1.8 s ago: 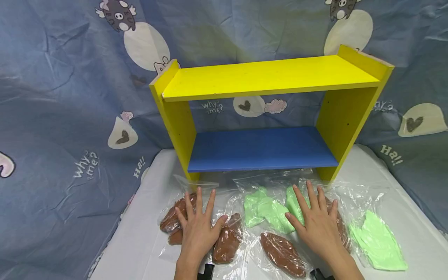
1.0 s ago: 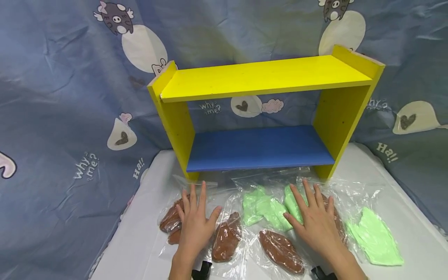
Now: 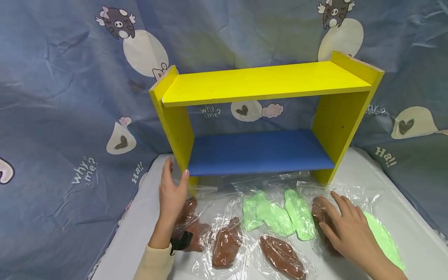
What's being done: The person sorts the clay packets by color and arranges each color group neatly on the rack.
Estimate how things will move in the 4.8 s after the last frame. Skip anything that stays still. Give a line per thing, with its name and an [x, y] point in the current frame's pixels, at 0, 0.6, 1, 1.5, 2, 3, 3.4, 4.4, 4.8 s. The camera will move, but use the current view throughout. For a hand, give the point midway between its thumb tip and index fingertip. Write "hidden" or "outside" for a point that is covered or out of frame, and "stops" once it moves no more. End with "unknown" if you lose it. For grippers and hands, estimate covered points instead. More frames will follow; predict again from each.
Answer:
green clay packet: [382, 237] [382, 237] [382, 237] [366, 233] [367, 230] [368, 222] [367, 217] [338, 185] [327, 157]
left hand: [174, 164] [177, 150] [181, 153] [184, 162] stops
right hand: [315, 210] [342, 225] [351, 232] [352, 239] [354, 239] [367, 234] [378, 221] [351, 181] [343, 149]

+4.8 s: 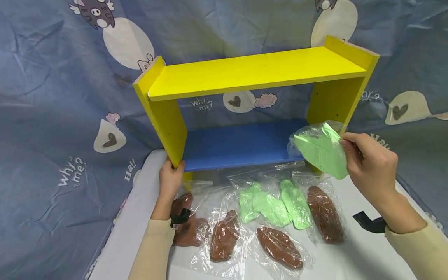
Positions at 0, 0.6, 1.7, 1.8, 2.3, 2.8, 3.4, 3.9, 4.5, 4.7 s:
green clay packet: [321, 150] [309, 118] [293, 138] [293, 137] [292, 134] [294, 136] [299, 139] stops
right hand: [338, 139] [313, 113] [280, 145] [280, 143] [280, 138] [287, 141] [295, 158] [290, 184] [286, 213] [286, 216]

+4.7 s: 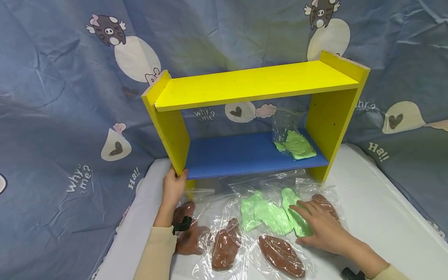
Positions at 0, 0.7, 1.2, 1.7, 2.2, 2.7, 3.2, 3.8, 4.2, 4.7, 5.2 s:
green clay packet: [295, 212] [294, 208] [293, 198] [293, 194] [294, 186] [295, 168] [283, 141] [267, 146] [264, 150] stops
right hand: [288, 222] [295, 217] [300, 207] [304, 198] [310, 191] [308, 170] [290, 142] [268, 151] [260, 162] [262, 162] [272, 168]

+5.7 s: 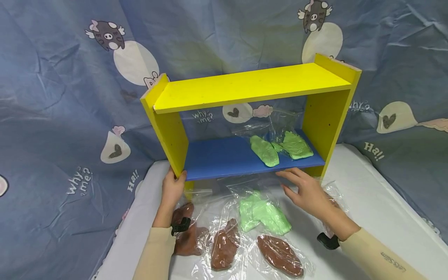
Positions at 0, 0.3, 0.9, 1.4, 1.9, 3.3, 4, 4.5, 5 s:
green clay packet: [272, 217] [272, 217] [272, 217] [269, 217] [269, 217] [291, 200] [282, 175] [266, 149] [247, 141]
right hand: [274, 181] [274, 191] [269, 207] [268, 212] [269, 214] [292, 193] [287, 168] [270, 143] [248, 138]

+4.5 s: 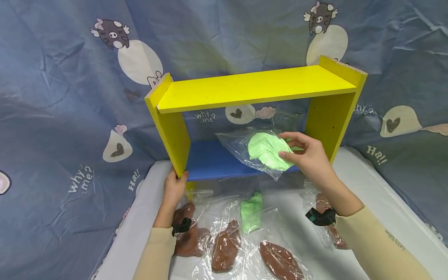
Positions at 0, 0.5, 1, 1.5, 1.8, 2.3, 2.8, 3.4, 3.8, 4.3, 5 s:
green clay packet: [270, 151] [250, 142] [238, 153] [233, 156] stops
right hand: [274, 145] [251, 139] [237, 151] [232, 155] [235, 153] [240, 156] [241, 177] [243, 199] [247, 201] [246, 205] [254, 203]

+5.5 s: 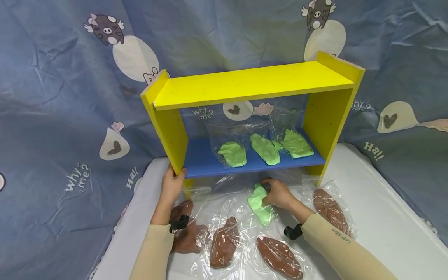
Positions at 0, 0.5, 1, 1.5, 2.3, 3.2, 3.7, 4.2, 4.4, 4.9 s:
green clay packet: [260, 205] [272, 191] [283, 193] [288, 191] [267, 157] [211, 152] [204, 159] stops
right hand: [258, 193] [268, 182] [277, 182] [277, 178] [261, 139] [213, 142] [202, 154] [202, 159] [206, 156] [221, 157]

